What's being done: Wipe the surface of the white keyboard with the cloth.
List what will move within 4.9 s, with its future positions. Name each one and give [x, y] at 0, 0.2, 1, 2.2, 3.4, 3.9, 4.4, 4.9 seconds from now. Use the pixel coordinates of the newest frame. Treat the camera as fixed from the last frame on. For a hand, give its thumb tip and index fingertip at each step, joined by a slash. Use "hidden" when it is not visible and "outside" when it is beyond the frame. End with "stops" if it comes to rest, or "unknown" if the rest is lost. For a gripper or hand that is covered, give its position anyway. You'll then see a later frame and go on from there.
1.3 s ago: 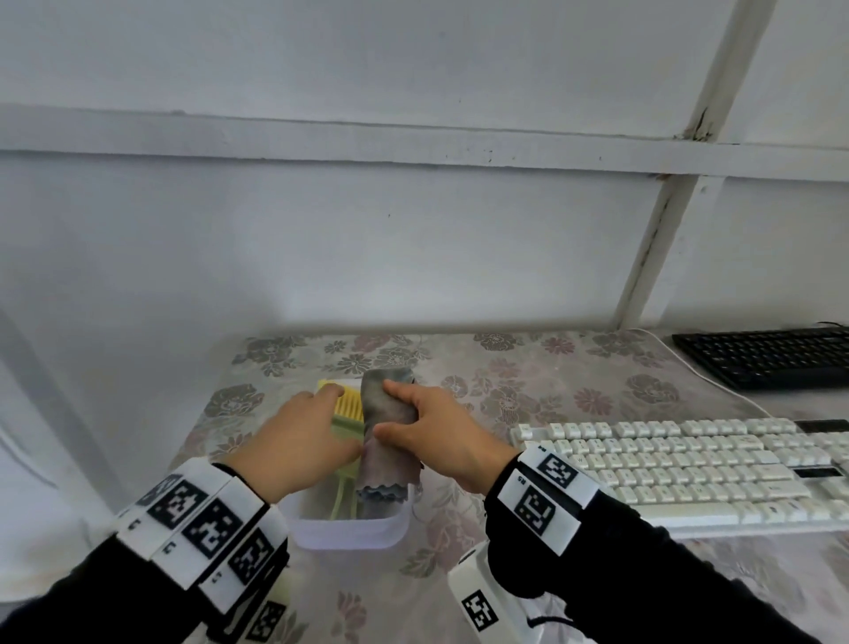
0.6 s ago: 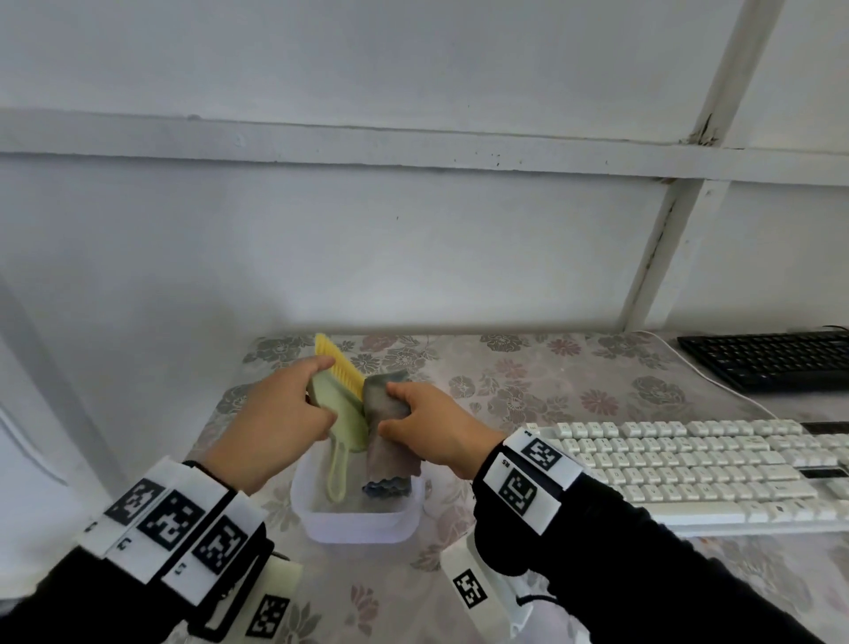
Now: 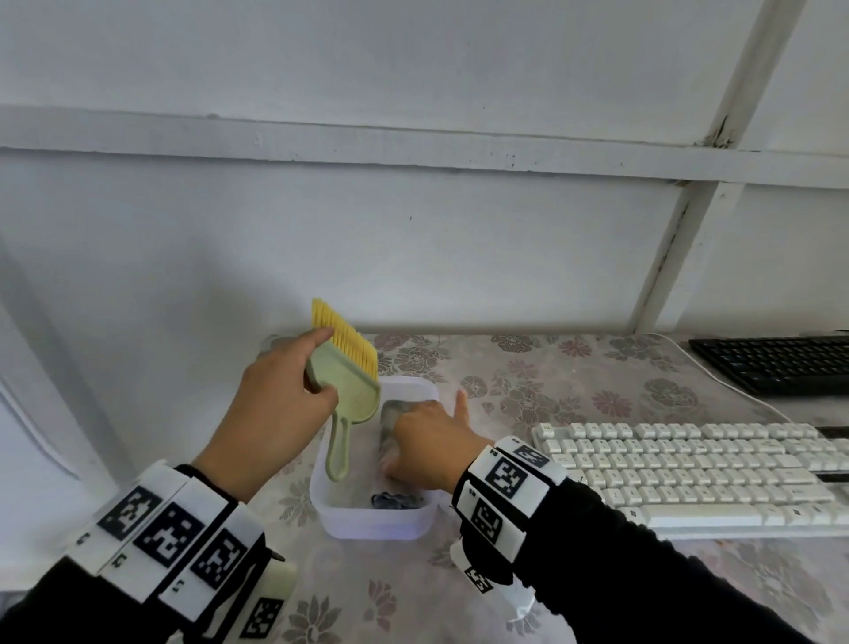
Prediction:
folded gray cloth: [397, 458] [398, 464] [411, 473] [411, 473] hidden hidden hidden hidden
green dustpan and yellow-bristled brush set: [345, 378] [359, 384] [372, 429] stops
white keyboard: [732, 474] [732, 474] [732, 474] [757, 481] [655, 446] [611, 411] [588, 379] [581, 368]
left hand: [331, 383]/[338, 318] [346, 389]/[347, 328] [363, 425]/[364, 373] [667, 539]/[579, 441] [549, 482]/[481, 421] [509, 450]/[455, 405] [498, 414]/[454, 383] [493, 392]/[449, 369]
right hand: [399, 453]/[409, 443] [412, 445]/[415, 450] [430, 480]/[449, 420] outside [802, 467]/[791, 436] [741, 427]/[735, 405] [700, 392]/[708, 376] [687, 382]/[698, 368]

